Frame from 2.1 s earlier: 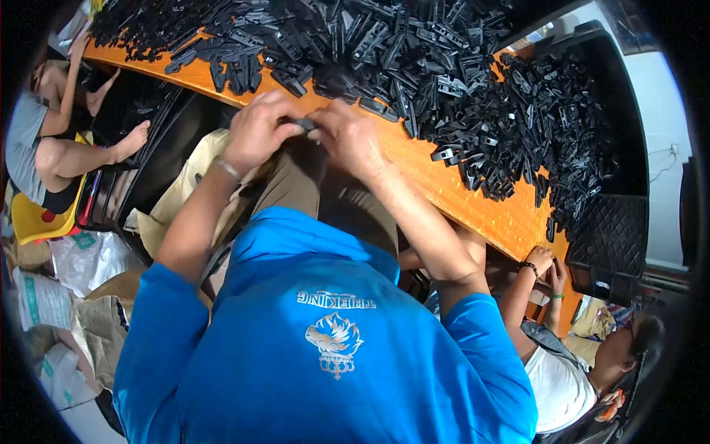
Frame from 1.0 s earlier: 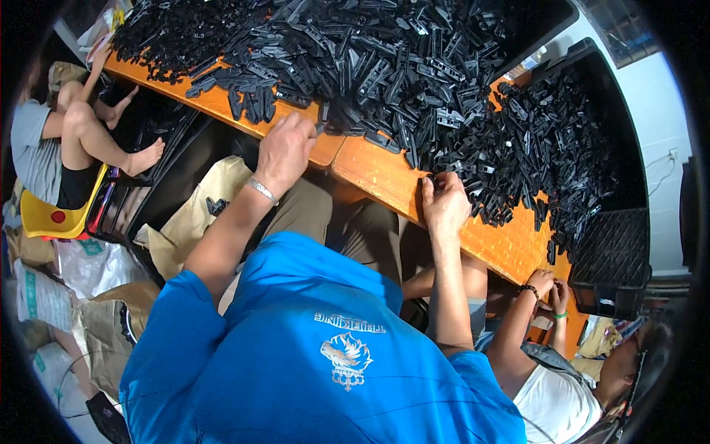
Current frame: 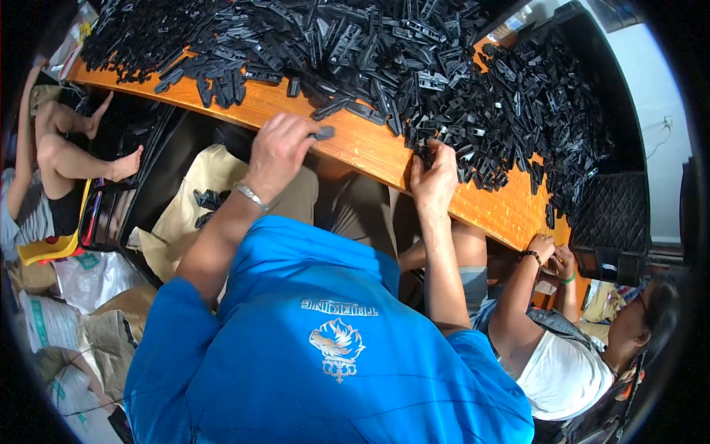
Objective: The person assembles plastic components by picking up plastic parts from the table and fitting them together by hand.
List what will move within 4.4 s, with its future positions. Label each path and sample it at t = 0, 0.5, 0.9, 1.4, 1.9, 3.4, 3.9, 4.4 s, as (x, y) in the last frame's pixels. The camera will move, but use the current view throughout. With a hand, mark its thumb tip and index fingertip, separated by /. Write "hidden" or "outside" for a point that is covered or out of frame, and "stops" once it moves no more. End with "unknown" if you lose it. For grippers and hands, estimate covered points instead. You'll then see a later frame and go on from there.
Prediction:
long black plastic clip half: (321, 133) (317, 134) (315, 137) (253, 175) hidden hidden hidden hidden
black plastic clip half with spring: (427, 155) (408, 147) (341, 136) (261, 179) hidden hidden hidden hidden
long black plastic clip half: (330, 109) (330, 109) (330, 109) (330, 109) (335, 107) (355, 138) (337, 141) (282, 164)
black plastic clip half with spring: hidden hidden hidden hidden (402, 137) (387, 159) (358, 141) (291, 168)
left hand: (307, 138)/(311, 129) (304, 139)/(302, 127) (307, 142)/(304, 131) (250, 166)/(252, 152) (326, 115)/(321, 109) (345, 147)/(354, 130) (332, 144)/(330, 132) (273, 162)/(274, 146)
right hand: (419, 159)/(430, 143) (398, 155)/(408, 147) (346, 145)/(346, 129) (331, 165)/(331, 150) (405, 149)/(410, 132) (385, 165)/(390, 152) (357, 151)/(363, 134) (336, 162)/(339, 149)

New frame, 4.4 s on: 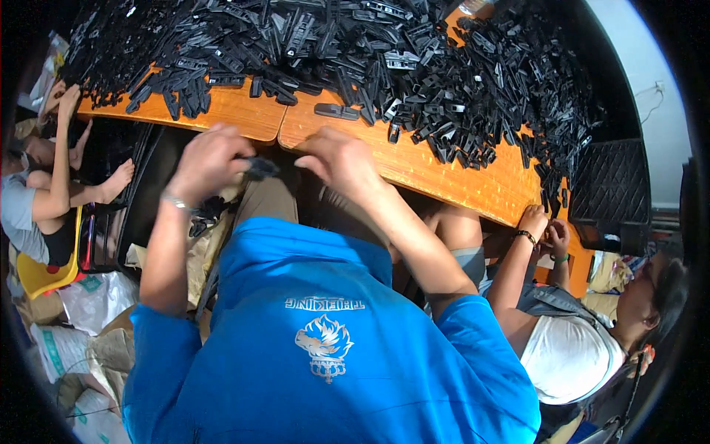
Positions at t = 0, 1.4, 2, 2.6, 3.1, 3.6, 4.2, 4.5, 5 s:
long black plastic clip half: (336, 111) (323, 137) hidden hidden hidden hidden hidden hidden hidden
long black plastic clip half: hidden hidden hidden (352, 105) (329, 120) (341, 134) (330, 133) (324, 134) (283, 152)
black plastic clip half with spring: hidden hidden hidden (394, 109) (397, 113) (376, 144) (360, 136) (346, 135) (297, 154)
left hand: (247, 165)/(246, 149) (316, 142)/(314, 131) (236, 154)/(243, 137) (342, 112)/(345, 104) (328, 114)/(326, 90) (333, 137)/(345, 117) (318, 138)/(320, 125) (318, 140)/(318, 126) (267, 157)/(268, 142)
right hand: (310, 158)/(311, 144) (349, 145)/(353, 128) (360, 147)/(361, 134) (395, 122)/(394, 106) (393, 120)/(404, 112) (379, 140)/(380, 143) (358, 146)/(362, 129) (348, 146)/(349, 129) (314, 159)/(314, 144)

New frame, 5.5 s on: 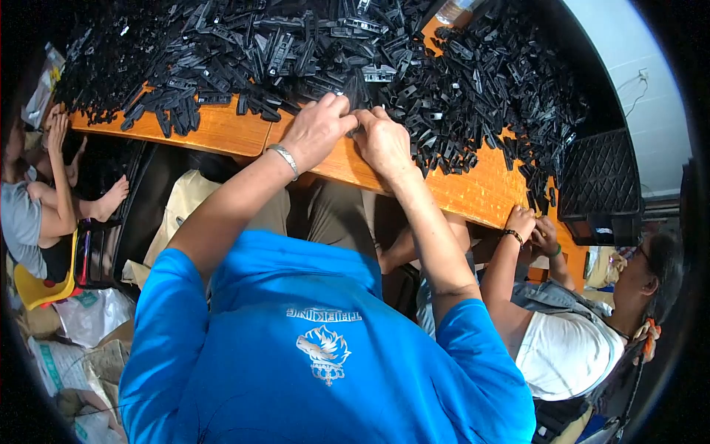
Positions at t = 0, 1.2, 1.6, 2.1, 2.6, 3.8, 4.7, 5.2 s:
long black plastic clip half: hidden hidden hidden (300, 111) (308, 103) (311, 145) hidden hidden
black plastic clip half with spring: hidden hidden hidden (386, 137) (378, 130) (338, 144) hidden hidden
left hand: (344, 128)/(349, 124) (309, 149)/(311, 137) (311, 146)/(311, 137) (235, 155)/(235, 136) (301, 119)/(304, 101) (303, 151)/(303, 138) (240, 147)/(242, 126) (264, 124)/(266, 112)
right hand: (360, 133)/(358, 118) (339, 149)/(340, 134) (333, 145)/(330, 131) (382, 143)/(384, 131) (379, 136)/(382, 127) (335, 153)/(342, 137) (386, 149)/(399, 143) (386, 145)/(388, 135)

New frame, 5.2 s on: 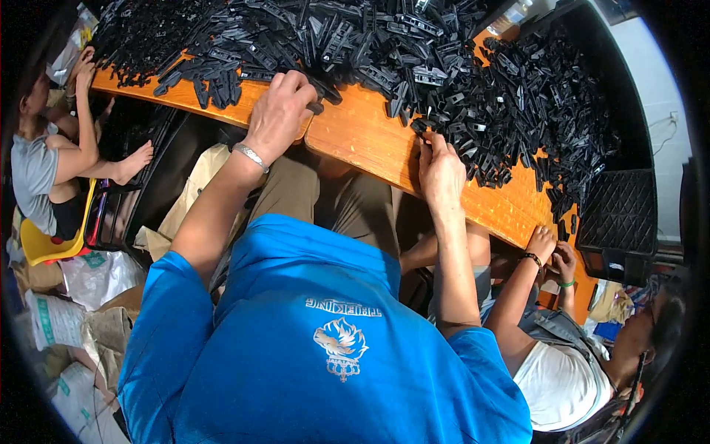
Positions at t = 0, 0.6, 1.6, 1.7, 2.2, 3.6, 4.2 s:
long black plastic clip half: (313, 107) (322, 128) hidden hidden hidden hidden hidden
black plastic clip half with spring: (423, 131) (363, 130) hidden hidden hidden hidden hidden
long black plastic clip half: hidden (308, 92) (308, 92) (308, 92) (315, 97) (303, 122) (289, 140)
black plastic clip half with spring: hidden hidden (422, 127) (421, 127) (417, 131) (331, 121) (303, 144)
left hand: (306, 109)/(310, 97) (314, 131)/(314, 121) (226, 145)/(231, 128) (258, 120)/(262, 103) (306, 99)/(312, 85) (303, 130)/(303, 117) (276, 149)/(274, 137)
right hand: (426, 148)/(429, 139) (359, 138)/(367, 126) (402, 146)/(406, 137) (428, 141)/(431, 129) (416, 137)/(422, 125) (338, 129)/(336, 114) (326, 146)/(324, 133)

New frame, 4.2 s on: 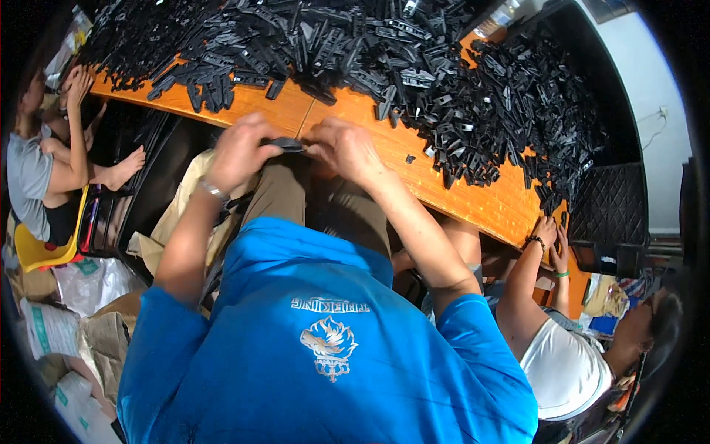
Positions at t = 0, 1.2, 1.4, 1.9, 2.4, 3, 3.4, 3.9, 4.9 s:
long black plastic clip half: (275, 88) (283, 110) (288, 117) (292, 127) hidden hidden hidden hidden hidden
black plastic clip half with spring: hidden (362, 148) (343, 131) (320, 125) hidden hidden hidden hidden hidden
long black plastic clip half: hidden hidden hidden hidden hidden hidden hidden (338, 107) (333, 122)
black plastic clip half with spring: hidden hidden hidden hidden hidden hidden hidden (407, 118) (366, 142)
left hand: (268, 152)/(266, 140) (272, 122)/(264, 114) (277, 125)/(272, 116) (284, 133)/(283, 123) (260, 132)/(259, 111) (330, 56)/(325, 31) (330, 92)/(326, 59) (343, 117)/(344, 90) (336, 132)/(334, 110)
right hand: (318, 148)/(315, 135) (364, 153)/(363, 140) (351, 146)/(349, 130) (319, 137)/(319, 122) (323, 154)/(324, 141) (419, 134)/(422, 124) (404, 127)/(412, 120) (402, 123)/(412, 120) (362, 148)/(369, 138)

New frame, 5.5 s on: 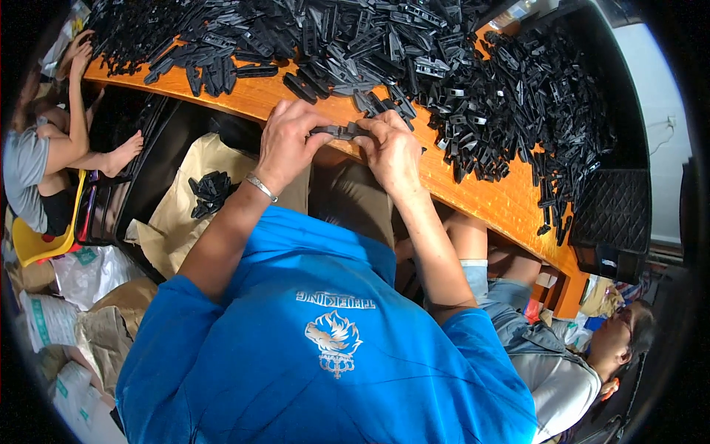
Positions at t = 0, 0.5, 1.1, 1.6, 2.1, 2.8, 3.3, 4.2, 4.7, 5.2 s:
long black plastic clip half: (298, 88) (298, 88) (298, 88) (301, 95) (314, 101) (325, 126) (312, 123) hidden hidden hidden
black plastic clip half with spring: hidden hidden hidden (463, 160) (370, 142) (369, 134) (339, 126) hidden hidden hidden
long black plastic clip half: hidden hidden hidden hidden hidden hidden (314, 85) (317, 86) (318, 96) (329, 113)
black plastic clip half with spring: hidden hidden hidden hidden hidden hidden hidden (440, 146) (429, 137) (440, 139)
left hand: (323, 138)/(325, 122) (331, 136)/(330, 126) (240, 128)/(240, 111) (292, 98)/(294, 88) (311, 121)/(304, 110) (313, 131)/(318, 116) (307, 128)/(303, 118) (302, 92)/(312, 75) (309, 107)/(305, 100) (319, 118)/(330, 106)
right hand: (359, 143)/(362, 125) (359, 138)/(352, 119) (457, 175)/(467, 167) (457, 163)/(463, 151) (371, 149)/(373, 134) (368, 145)/(375, 130) (342, 138)/(343, 117) (439, 154)/(445, 138) (427, 145)/(437, 130) (428, 143)/(443, 134)

